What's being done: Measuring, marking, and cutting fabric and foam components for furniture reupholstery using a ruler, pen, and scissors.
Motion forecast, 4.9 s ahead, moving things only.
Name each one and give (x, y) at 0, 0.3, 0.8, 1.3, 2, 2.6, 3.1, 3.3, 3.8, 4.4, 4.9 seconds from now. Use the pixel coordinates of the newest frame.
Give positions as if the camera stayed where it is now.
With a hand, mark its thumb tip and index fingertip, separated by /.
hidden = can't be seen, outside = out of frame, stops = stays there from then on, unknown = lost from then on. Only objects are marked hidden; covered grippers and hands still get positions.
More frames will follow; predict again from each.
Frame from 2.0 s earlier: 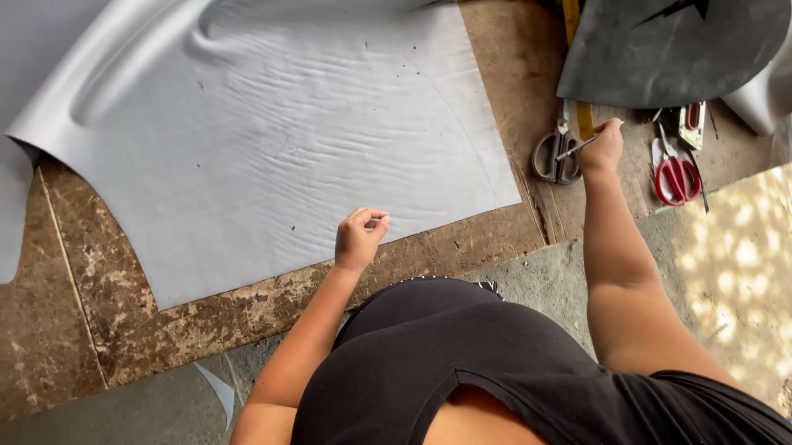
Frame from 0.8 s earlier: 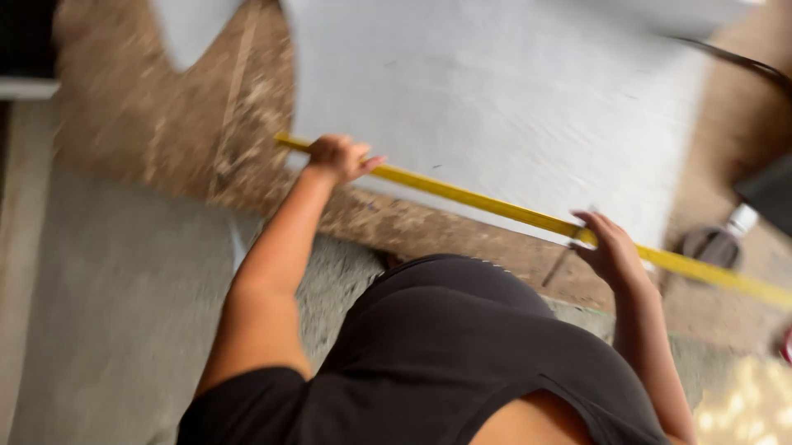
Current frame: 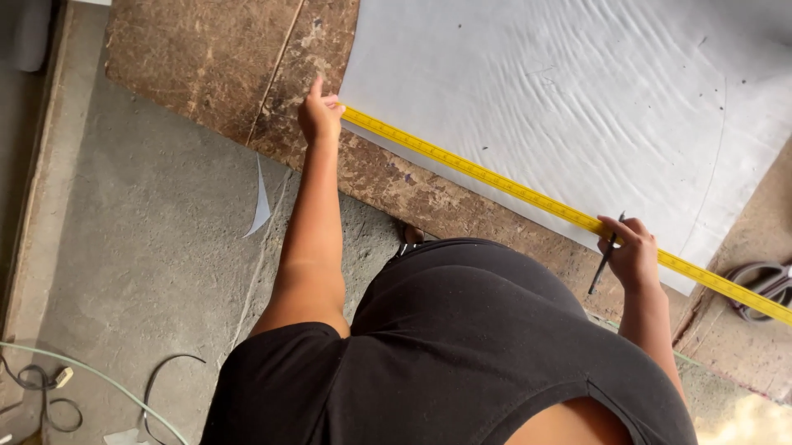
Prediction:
long yellow ruler: (582, 220) (598, 231) (591, 231) (583, 229) (580, 230) (582, 232) (581, 230) (572, 226) (578, 223) stops
black pen: (606, 253) (697, 264) (747, 300) (758, 289) (747, 289) (722, 275) (721, 267) (718, 266) (706, 302) (705, 307) (705, 311)
left hand: (337, 108)/(316, 76) (347, 108)/(295, 65) (338, 114)/(296, 78) (340, 113)/(308, 92) (340, 114)/(310, 94) (340, 114)/(313, 95) (340, 111)/(314, 94) (338, 108)/(312, 92) (383, 118)/(361, 101) (391, 120)/(371, 109) (395, 125)/(372, 114)
right hand: (599, 234)/(599, 215) (690, 235)/(685, 224) (704, 268)/(705, 267) (705, 265)/(706, 267) (703, 268)/(696, 265) (687, 256)/(682, 261) (682, 255)/(681, 263) (681, 254)/(680, 260) (682, 281)/(700, 268) stops

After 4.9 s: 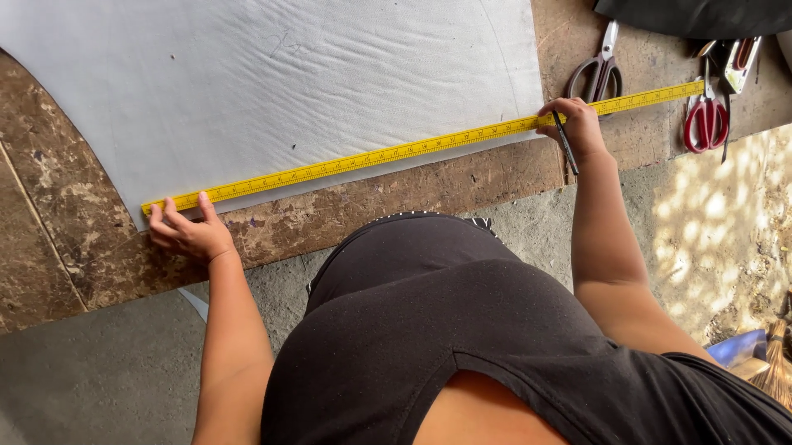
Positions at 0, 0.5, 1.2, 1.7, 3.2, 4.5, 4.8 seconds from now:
black pen: (564, 141) (566, 141) (559, 140) (553, 142) (549, 103) (579, 139) (579, 139)
left hand: (199, 188)/(167, 196) (196, 192)/(165, 200) (183, 194)/(156, 200) (142, 208)/(121, 203) (148, 210)/(120, 206) (179, 205)/(153, 204) (177, 205)/(151, 204)
right hand: (537, 131)/(541, 114) (533, 127)/(540, 109) (526, 128)/(535, 112) (526, 131)/(529, 117) (520, 111)/(527, 116) (553, 131)/(559, 114) (553, 131)/(557, 115)

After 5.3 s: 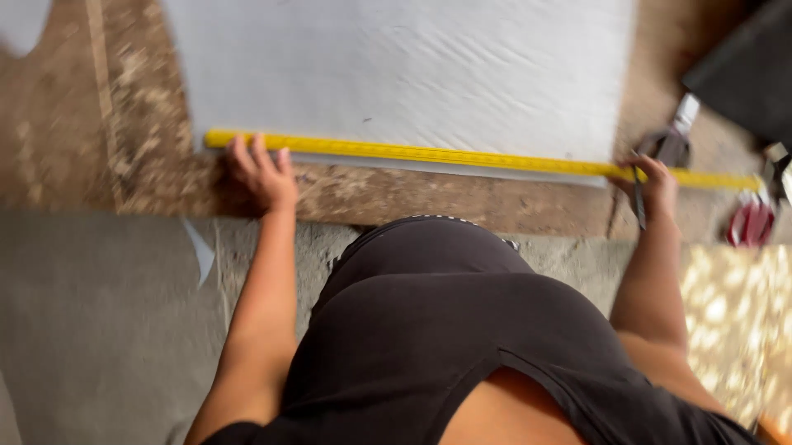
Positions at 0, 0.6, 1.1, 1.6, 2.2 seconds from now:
long yellow ruler: (483, 161) (432, 154) (419, 146) (418, 152) (503, 160)
black pen: (639, 194) (369, 71) (198, 86) (231, 79) (578, 180)
left hand: (287, 145)/(257, 132) (278, 140)/(251, 129) (274, 138)/(262, 135) (275, 140)/(252, 131) (334, 145)/(320, 122)
right hand: (610, 175)/(622, 157) (332, 84)/(335, 72) (188, 113)/(200, 115) (221, 84)/(215, 82) (555, 174)/(581, 164)

